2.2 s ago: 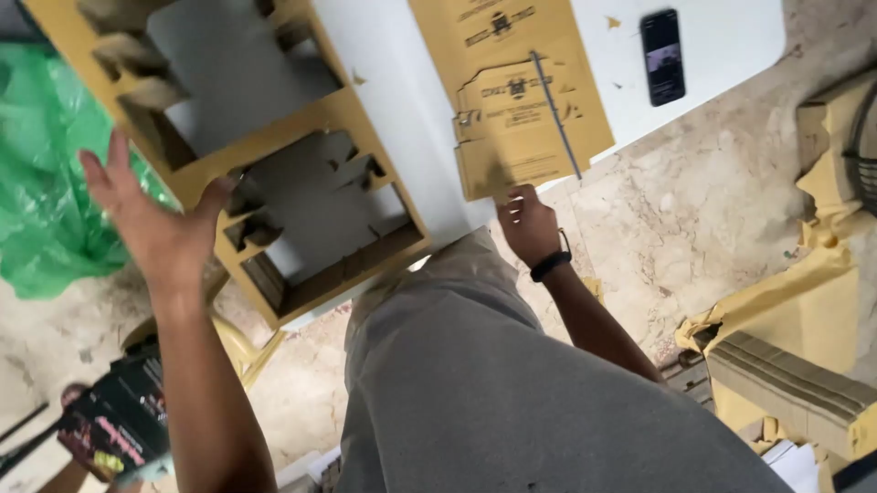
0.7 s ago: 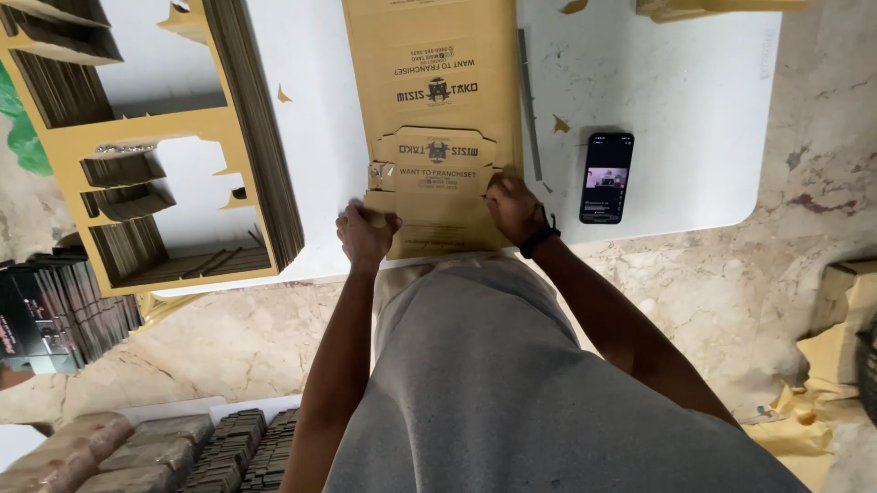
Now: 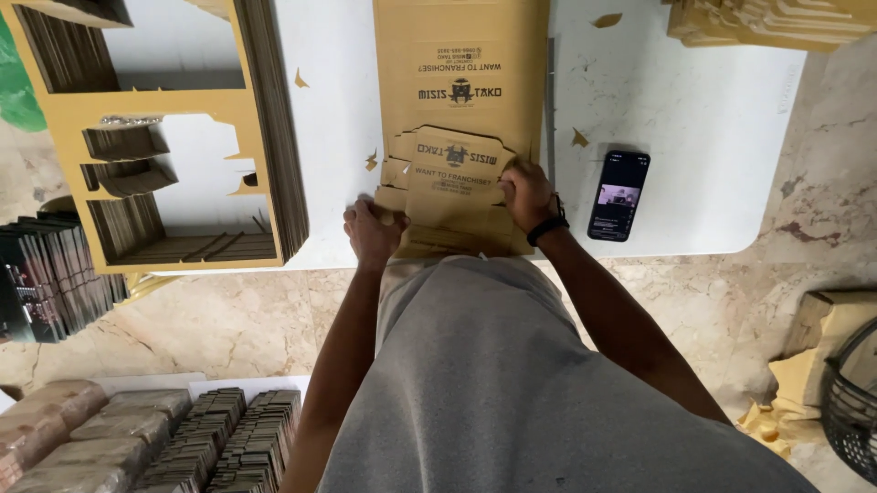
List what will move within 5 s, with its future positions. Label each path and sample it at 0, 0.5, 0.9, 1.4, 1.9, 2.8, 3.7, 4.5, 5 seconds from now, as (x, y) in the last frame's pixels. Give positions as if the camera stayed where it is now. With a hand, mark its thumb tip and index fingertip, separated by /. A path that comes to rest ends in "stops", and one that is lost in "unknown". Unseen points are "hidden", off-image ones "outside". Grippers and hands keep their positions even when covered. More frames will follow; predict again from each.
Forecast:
die-cut printed cardboard box blanks: (449, 189) (449, 185) (438, 195) (442, 195) (439, 194) (465, 186) (477, 205) (465, 203) (501, 182)
left hand: (406, 219)/(374, 209) (407, 220)/(375, 209) (407, 220)/(376, 208) (407, 221)/(375, 209) (405, 219)/(376, 210) (417, 224)/(401, 207) (444, 210)/(422, 183) (433, 184)/(416, 174) (456, 152)/(449, 131)
right hand: (498, 176)/(503, 178) (525, 167)/(524, 167) (416, 163)/(416, 165) (402, 167)/(408, 161) (386, 153)/(402, 150) (500, 154)/(513, 105) (526, 202)/(529, 171) (522, 189)/(521, 178) (550, 208)/(542, 190)

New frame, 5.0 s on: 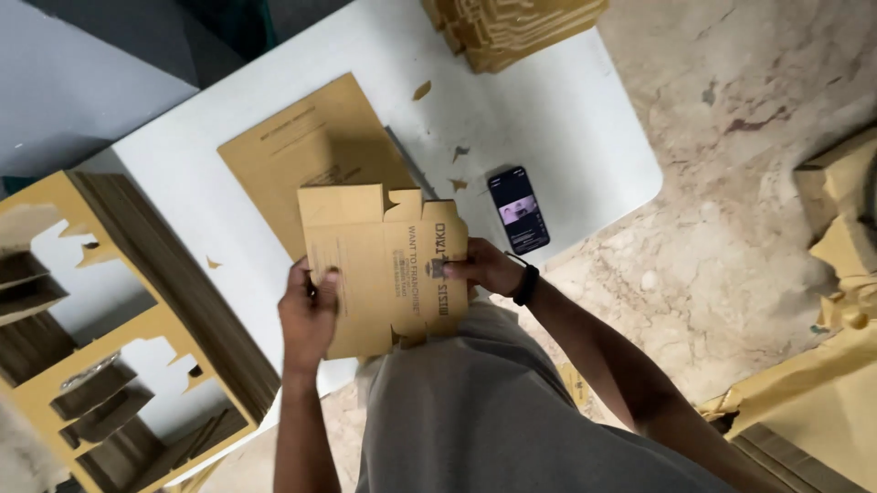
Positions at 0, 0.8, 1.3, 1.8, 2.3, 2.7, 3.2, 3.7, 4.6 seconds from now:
die-cut printed cardboard box blanks: (384, 270) outside hidden hidden hidden hidden hidden hidden hidden
long printed cardboard sheets: (318, 157) (349, 219) (353, 214) (353, 228) (347, 234) (352, 231) (350, 232) (347, 233) (359, 230)
left hand: (328, 271)/(317, 256) (360, 344)/(341, 334) (362, 328)/(356, 336) (365, 348)/(360, 348) (371, 345)/(363, 346) (350, 331)/(347, 333) (347, 329)/(348, 339) (343, 323)/(345, 340) (353, 325)/(349, 345)
right hand: (438, 267)/(429, 253) outside (447, 272)/(460, 249) (397, 326)/(418, 328) (368, 341)/(386, 347) (356, 333)/(378, 340) (356, 334)/(366, 340) (331, 313)/(357, 335) (368, 324)/(379, 334)

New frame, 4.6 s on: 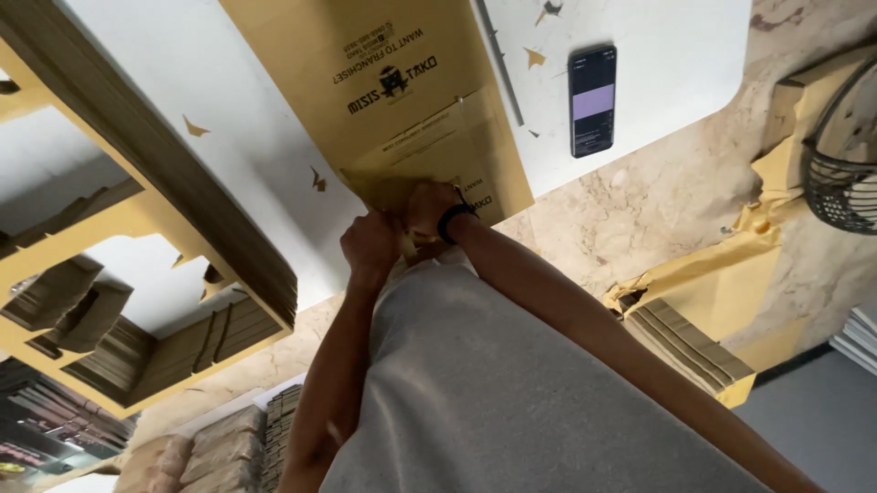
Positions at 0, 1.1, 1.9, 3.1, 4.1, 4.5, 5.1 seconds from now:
left hand: (389, 221)/(386, 243) (401, 235)/(396, 247) (401, 221)/(392, 229) (409, 236)/(371, 239) (481, 200)/(479, 135) (488, 206)/(480, 135) (480, 216)/(481, 141)
right hand: (410, 222)/(424, 234) (406, 218)/(422, 228) (426, 227)/(438, 236) (513, 199)/(524, 196) (496, 201)/(499, 216) (491, 201)/(502, 210) (511, 192)/(513, 181)

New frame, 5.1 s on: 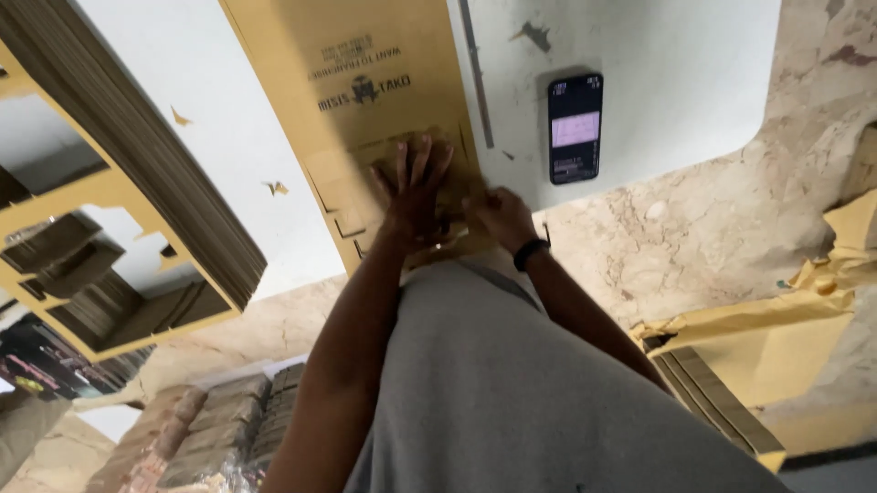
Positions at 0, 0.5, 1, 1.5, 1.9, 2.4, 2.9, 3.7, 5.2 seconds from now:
left hand: (445, 227)/(449, 152) (458, 157)/(397, 103) (460, 197)/(410, 124) (454, 188)/(413, 125) (457, 189)/(412, 125) (451, 191)/(413, 127) (445, 190)/(413, 125) (353, 210)/(337, 210) (319, 175)/(300, 175)
right hand: (467, 207)/(480, 196) (452, 177)/(481, 198) (451, 197)/(471, 203) (461, 182)/(474, 197) (452, 185)/(470, 208) (455, 185)/(469, 198) (463, 162)/(457, 186) (394, 190)/(408, 197) (334, 162)/(358, 200)

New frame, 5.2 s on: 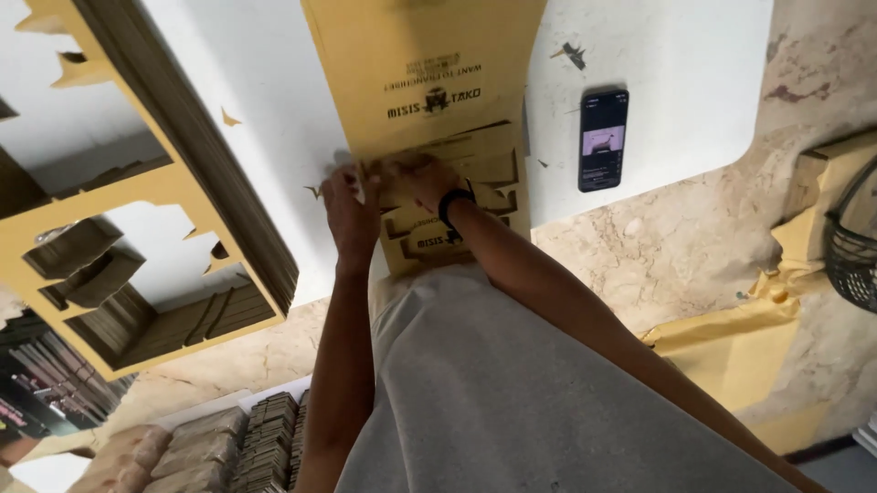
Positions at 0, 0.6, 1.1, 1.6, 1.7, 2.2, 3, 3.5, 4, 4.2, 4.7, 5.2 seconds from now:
left hand: (374, 177)/(353, 178) (391, 228)/(393, 227) (400, 227)/(399, 249) (397, 224)/(388, 239) (402, 231)/(393, 242) (411, 214)/(400, 239) (401, 213)/(397, 240) (402, 211)/(390, 228) (394, 206)/(384, 215) stops
right hand: (392, 165)/(413, 201) (395, 229)/(433, 246) (427, 224)/(436, 234) (400, 215)/(422, 238) (405, 216)/(420, 236) (408, 221)/(421, 234) (414, 223)/(422, 233) (403, 228)/(420, 234) (411, 228)/(423, 239) (411, 228)/(420, 239) (421, 218)/(424, 227) (415, 225)/(421, 236)

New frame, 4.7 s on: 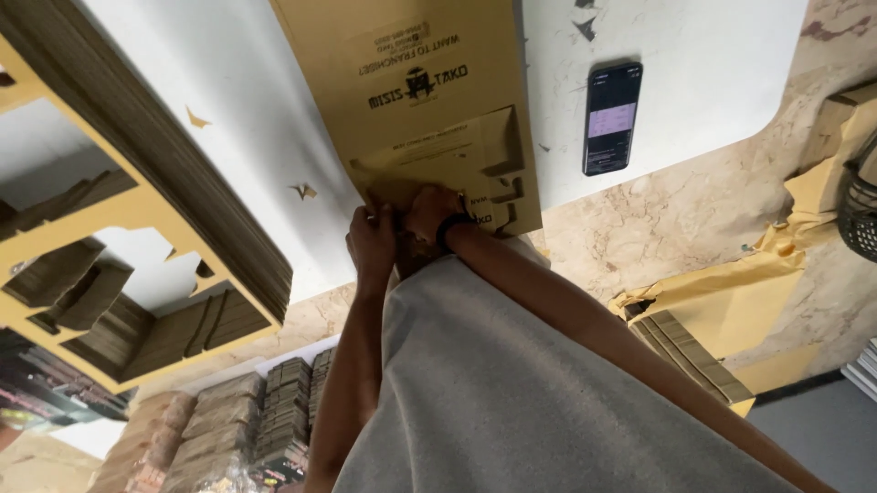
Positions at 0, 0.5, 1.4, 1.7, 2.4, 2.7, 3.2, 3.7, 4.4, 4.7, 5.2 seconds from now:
long printed cardboard sheets: (425, 104) (422, 105) (422, 103) (425, 97) (421, 120) (425, 106) (424, 106) (420, 91) (483, 56) (483, 56) (429, 88)
die-cut printed cardboard box blanks: (441, 178) (439, 178) (444, 187) (441, 184) (438, 193) (446, 186) (442, 206) (392, 311) (434, 326) (611, 114) outside
left hand: (388, 206)/(383, 219) (383, 204)/(378, 216) (380, 212)/(366, 197) (383, 196)/(377, 203) (384, 255)/(398, 247) (415, 237)/(399, 243) (424, 245)/(416, 243) (400, 346)/(381, 343) (416, 413)/(366, 407) (543, 254)/(494, 233) (474, 233)/(469, 209)
right hand: (413, 215)/(417, 225) (407, 225)/(414, 237) (406, 214)/(415, 225) (420, 225)/(422, 236) (454, 241)/(457, 223) (460, 251)/(461, 241) (468, 235)/(472, 229) (489, 202)/(504, 209) (661, 362)/(544, 281) (651, 205)/(673, 196) outside

